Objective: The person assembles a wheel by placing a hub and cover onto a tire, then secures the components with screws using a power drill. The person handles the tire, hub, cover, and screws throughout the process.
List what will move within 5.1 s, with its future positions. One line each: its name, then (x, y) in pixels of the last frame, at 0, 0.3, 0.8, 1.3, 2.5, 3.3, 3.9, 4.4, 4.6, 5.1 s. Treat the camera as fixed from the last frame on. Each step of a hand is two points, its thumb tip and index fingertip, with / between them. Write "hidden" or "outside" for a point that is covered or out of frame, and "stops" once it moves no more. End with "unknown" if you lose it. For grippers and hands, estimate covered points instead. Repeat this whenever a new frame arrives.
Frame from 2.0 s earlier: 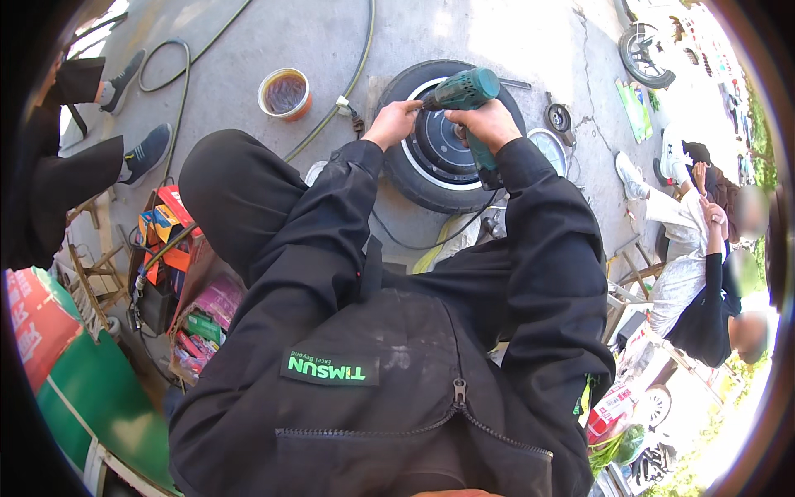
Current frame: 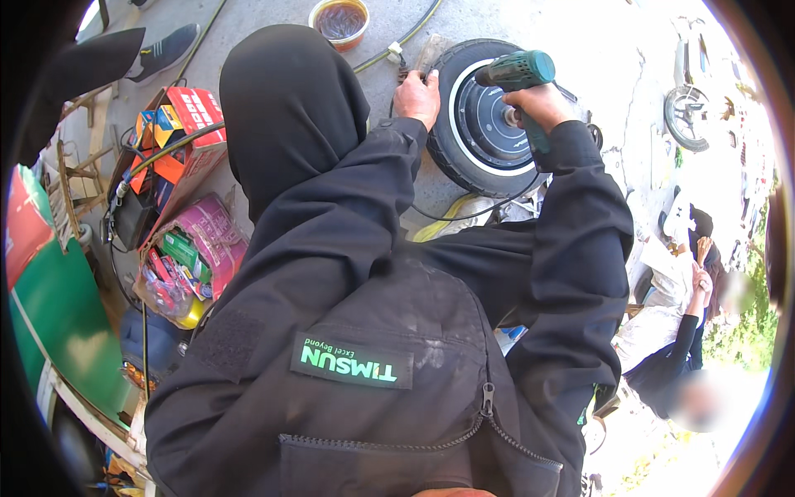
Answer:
teal cordless power drill: (522, 72) (522, 72) (520, 71) (517, 69) (580, 47) (608, 209) (598, 200) (584, 194) (585, 190) (580, 185)
small metal screws: hidden hidden hidden hidden hidden (541, 100) (533, 96) (537, 84) (536, 80) (531, 77)
right hand: (504, 97)/(507, 98) (504, 96)/(508, 97) (503, 95)/(509, 86) (502, 95)/(509, 87) (561, 73)/(561, 48) (590, 206)/(582, 193) (576, 196)/(572, 185) (560, 190)/(561, 179) (560, 185)/(560, 171) (554, 182)/(554, 165)

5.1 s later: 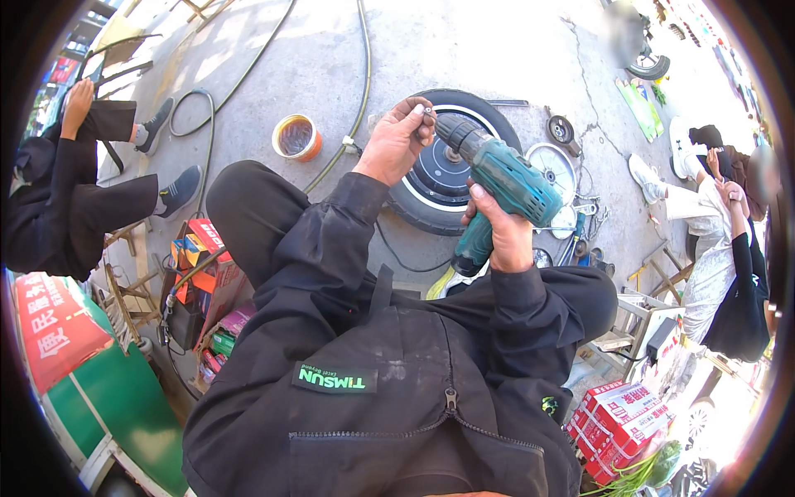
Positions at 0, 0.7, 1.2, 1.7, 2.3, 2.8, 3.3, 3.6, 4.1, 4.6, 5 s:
teal cordless power drill: (507, 178) (497, 187) (503, 188) (488, 100) (465, 100) (462, 95) (456, 96) (460, 93) (457, 91) stops
left hand: (419, 108)/(428, 102) (422, 112)/(430, 115) (425, 113)/(434, 115) (428, 101)/(432, 101) (427, 125)/(432, 119) (426, 128)/(433, 118) (427, 125)/(432, 119) (413, 131)/(416, 130) (446, 151)/(444, 147) (456, 163)/(451, 150) (456, 165)/(450, 149)
right hand: (475, 190)/(477, 175) (476, 199)/(483, 181) (471, 199)/(475, 186) (463, 118)/(468, 114) (451, 121)/(462, 123) (451, 117)/(457, 116) (448, 118)/(455, 112) (451, 120)/(457, 117) (451, 118)/(458, 118) (449, 117)/(456, 115) (447, 117)/(452, 114)

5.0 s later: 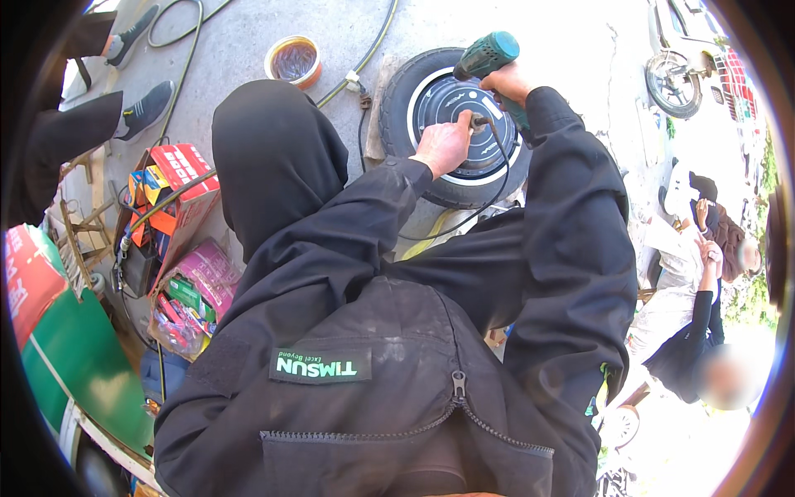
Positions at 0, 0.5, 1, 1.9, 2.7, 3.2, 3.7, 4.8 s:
teal cordless power drill: (491, 57) (491, 56) (488, 57) (600, 102) (614, 182) (562, 157) (544, 149) (564, 100)
small metal screws: hidden hidden hidden (429, 99) (454, 68) (463, 64) (470, 60) hidden
left hand: (469, 133)/(467, 115) (469, 133)/(467, 115) (469, 134)/(466, 114) (431, 85)/(437, 85) (471, 50)/(480, 52) (482, 41)/(488, 43) (484, 40)/(491, 40) (490, 74)/(491, 73)
right hand: (477, 83)/(481, 81) (478, 84)/(482, 79) (480, 84)/(486, 77) (570, 102)/(574, 94) (593, 172)/(592, 166) (535, 159)/(533, 149) (517, 147)/(526, 141) (536, 104)/(537, 100)

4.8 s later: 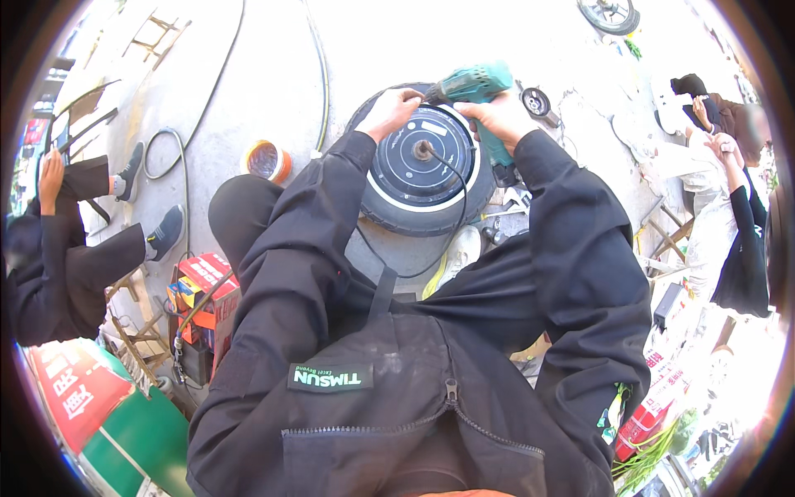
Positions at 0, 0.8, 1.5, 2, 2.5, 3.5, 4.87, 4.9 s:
teal cordless power drill: (478, 87) (451, 88) (434, 82) (436, 81) (437, 73) (422, 78) (415, 79) (422, 80)
left hand: (418, 101)/(421, 98) (415, 117)/(422, 107) (405, 146)/(393, 127) (407, 154)/(397, 133) (433, 86)/(435, 56) (430, 88)/(419, 68) (444, 90)/(422, 66) (449, 92)/(426, 67)
right hand: (453, 108)/(458, 102) (439, 110)/(448, 102) (433, 110)/(443, 106) (438, 105)/(445, 98) (439, 108)/(442, 98) (438, 102)/(439, 92) (438, 93)/(434, 79) (440, 90)/(433, 75)

